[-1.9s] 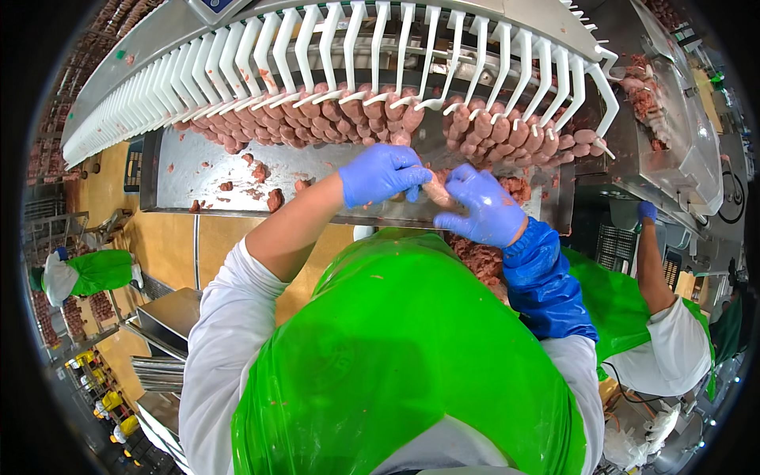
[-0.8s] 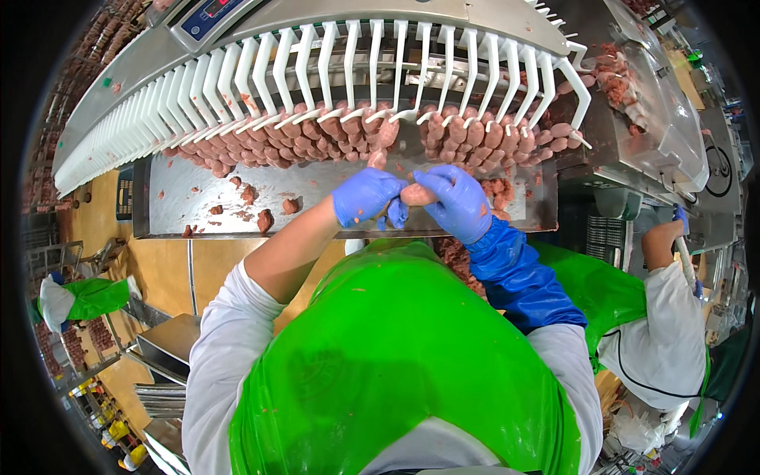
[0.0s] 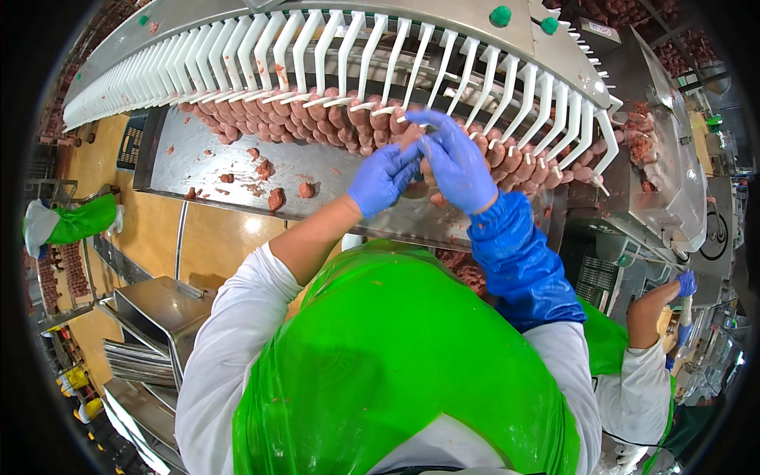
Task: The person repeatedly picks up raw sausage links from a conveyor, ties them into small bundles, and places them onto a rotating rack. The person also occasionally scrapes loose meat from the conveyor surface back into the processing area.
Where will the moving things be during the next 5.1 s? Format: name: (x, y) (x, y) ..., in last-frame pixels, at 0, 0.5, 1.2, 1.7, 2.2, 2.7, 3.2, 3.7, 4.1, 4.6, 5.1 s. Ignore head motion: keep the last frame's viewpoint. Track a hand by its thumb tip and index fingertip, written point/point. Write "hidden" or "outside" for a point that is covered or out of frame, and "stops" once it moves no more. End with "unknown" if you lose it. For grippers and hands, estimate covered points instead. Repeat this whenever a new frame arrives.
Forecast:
string of raw pink sausage links: (413, 145) (409, 138) (417, 175) (393, 196) (401, 212) (401, 213) (444, 223) (436, 196) (410, 177) (391, 213) (328, 165)
left hand: (420, 165)/(423, 153) (405, 158)/(409, 141) (424, 196)/(429, 194) (372, 153)/(368, 137) (351, 209)/(354, 194) (399, 231)/(403, 217) (388, 226)/(390, 215) (419, 197)/(410, 202) (416, 187)/(421, 190) (387, 213)/(394, 208) (335, 161)/(341, 139)
right hand: (422, 142)/(414, 122) (427, 167)/(426, 147) (405, 231)/(406, 220) (443, 244)/(445, 232) (465, 228)/(465, 220) (414, 229)/(418, 225) (531, 246)/(529, 250) (507, 240)/(508, 233) (421, 195)/(426, 161) (416, 194)/(409, 164) (342, 141)/(326, 128)

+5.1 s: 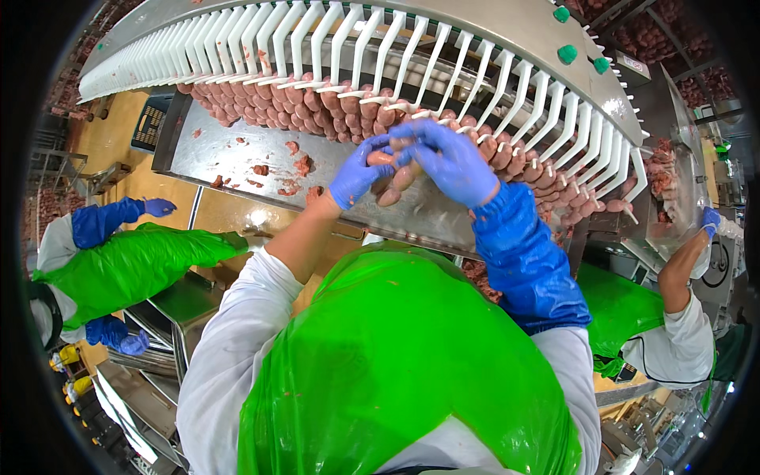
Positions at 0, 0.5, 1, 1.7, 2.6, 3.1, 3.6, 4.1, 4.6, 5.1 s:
string of raw pink sausage links: (394, 170) (425, 135) (553, 185) (542, 233) (502, 194) (476, 190) (479, 201) (546, 236) (465, 207) (419, 177)
left hand: (393, 166)/(399, 144) (427, 150)/(423, 139) (413, 187)/(422, 161) (543, 241)/(534, 245) (507, 235)/(497, 238) (489, 231)/(478, 234) (451, 225)/(450, 227) (541, 245)/(545, 231) (471, 241)/(463, 250) (429, 229)/(410, 233)
right hand: (419, 149)/(402, 133) (449, 179)/(446, 161) (544, 193)/(540, 182) (544, 239)/(545, 225) (506, 238)/(506, 220) (491, 205)/(488, 213) (543, 223)/(547, 218) (534, 249)/(525, 231) (481, 175)/(491, 156) (461, 213)/(459, 209)

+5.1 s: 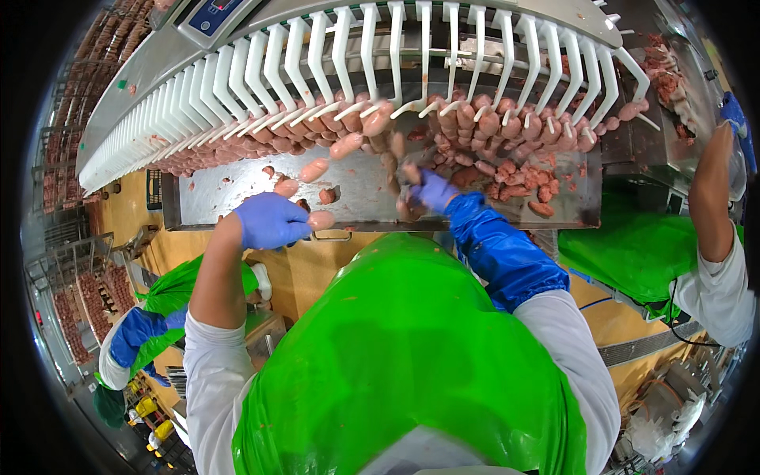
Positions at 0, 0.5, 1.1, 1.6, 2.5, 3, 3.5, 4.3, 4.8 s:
string of raw pink sausage links: (313, 172) (325, 167) (353, 178) (379, 166) (444, 140) (438, 195) (390, 180) (234, 204) (320, 159)
left hand: (309, 230)/(299, 239) (332, 220)/(318, 229) (369, 221)/(362, 227) (424, 218)/(415, 216) (436, 173)/(445, 156) (454, 207)/(450, 208) (419, 224)/(414, 238) (246, 210)/(279, 203) (322, 189)/(317, 185)
right hand: (407, 187)/(408, 182) (521, 172)/(524, 163) (426, 180)/(420, 166) (381, 134)/(382, 137) (545, 192)/(549, 186) (454, 210)/(451, 200) (474, 176)/(472, 171) (487, 187)/(481, 174) (340, 170)/(331, 158)

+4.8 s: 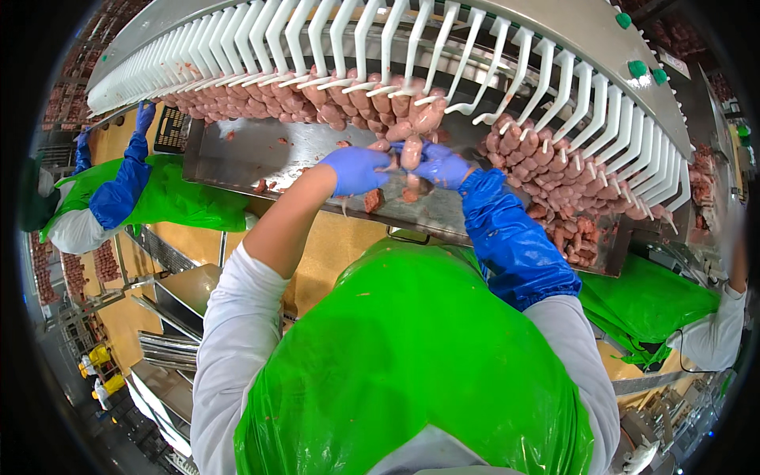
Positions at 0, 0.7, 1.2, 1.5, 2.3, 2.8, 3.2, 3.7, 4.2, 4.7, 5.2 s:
string of raw pink sausage links: (406, 148) (412, 157) (457, 144) (447, 163) (484, 194) (468, 189) (468, 197) (506, 194) (476, 197) (476, 184) (486, 172)
left hand: (389, 179)/(379, 172) (397, 195)/(383, 185) (443, 213)/(463, 196) (442, 229)/(448, 208) (484, 220)/(481, 224) (490, 220)/(475, 230) (477, 212)/(465, 228) (507, 205)/(497, 189) (464, 206)/(472, 215) (467, 205)/(456, 211) (468, 189)/(462, 170)
right hand: (406, 164)/(398, 149) (415, 177)/(408, 160) (506, 197)/(513, 191) (439, 229)/(436, 219) (504, 203)/(508, 201) (521, 200)/(523, 198) (560, 227)/(567, 222) (498, 204)/(503, 201) (557, 217)/(558, 216) (498, 175)/(493, 162) (482, 181)/(480, 175)

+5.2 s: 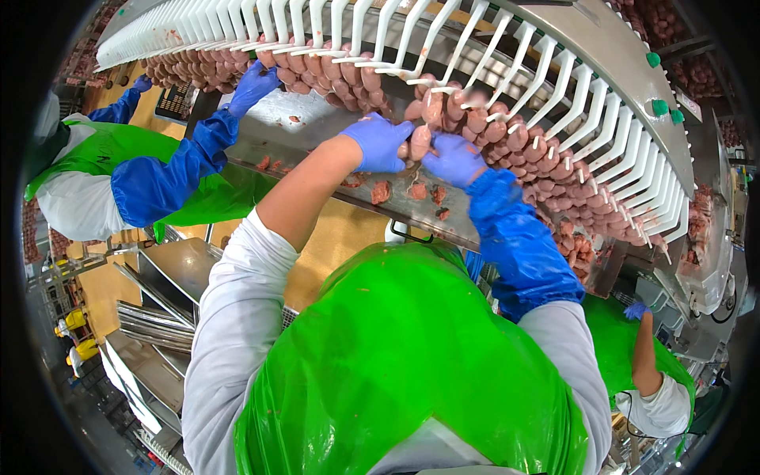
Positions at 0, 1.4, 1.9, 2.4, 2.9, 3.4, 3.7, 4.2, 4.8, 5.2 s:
string of raw pink sausage links: (419, 140) (446, 157) (451, 157) (573, 190) (563, 199) (561, 209) (555, 209) (562, 207) (556, 209) (549, 198)
left hand: (403, 159)/(401, 141) (449, 162)/(450, 161) (448, 154)/(454, 155) (403, 147)/(404, 133) (511, 187)/(517, 177) (546, 202)/(549, 198) (542, 219)/(542, 220) (560, 192)/(555, 195) (552, 189)/(546, 195) (538, 175)/(532, 183)
right hand: (423, 155)/(425, 150) (424, 191)/(427, 175) (446, 180)/(442, 180) (553, 191)/(566, 186) (537, 202)/(526, 199) (523, 239)/(522, 227) (517, 241)/(518, 226) (559, 213)/(554, 205) (531, 220)/(518, 221) (538, 223)/(533, 219)

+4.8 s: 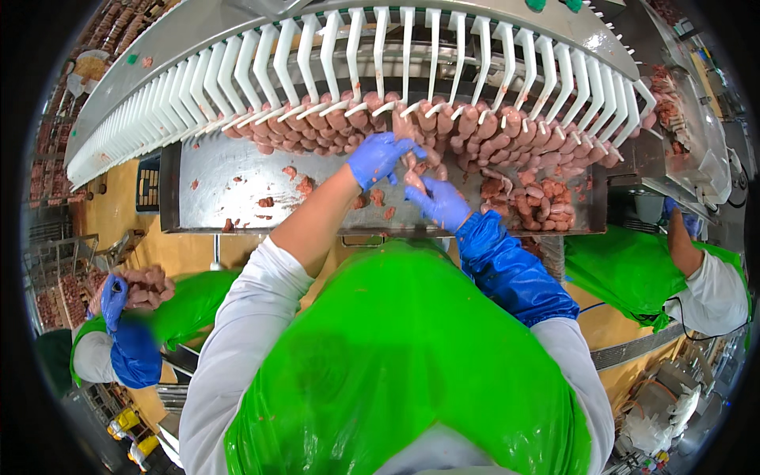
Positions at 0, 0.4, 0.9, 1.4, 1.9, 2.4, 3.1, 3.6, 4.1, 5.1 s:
string of raw pink sausage links: (414, 160) (391, 154) (410, 164) (407, 164) (404, 147) (357, 143) (344, 133) (389, 133) (417, 147) (429, 153)
left hand: (411, 142)/(417, 151) (390, 136)/(389, 148) (402, 140)/(406, 151) (391, 130)/(400, 141) (348, 145)/(348, 128) (364, 172)/(369, 166) (337, 157)/(334, 143) (375, 144)/(368, 137) (417, 146)/(416, 138) (375, 152)/(380, 160)
right hand: (411, 185)/(411, 192) (414, 186)/(407, 183) (420, 189)/(411, 173) (423, 189)/(413, 175) (430, 173)/(424, 165) (367, 157)/(364, 138) (389, 171)/(385, 164) (431, 155)/(437, 137) (397, 185)/(401, 176) (428, 193)/(424, 183)

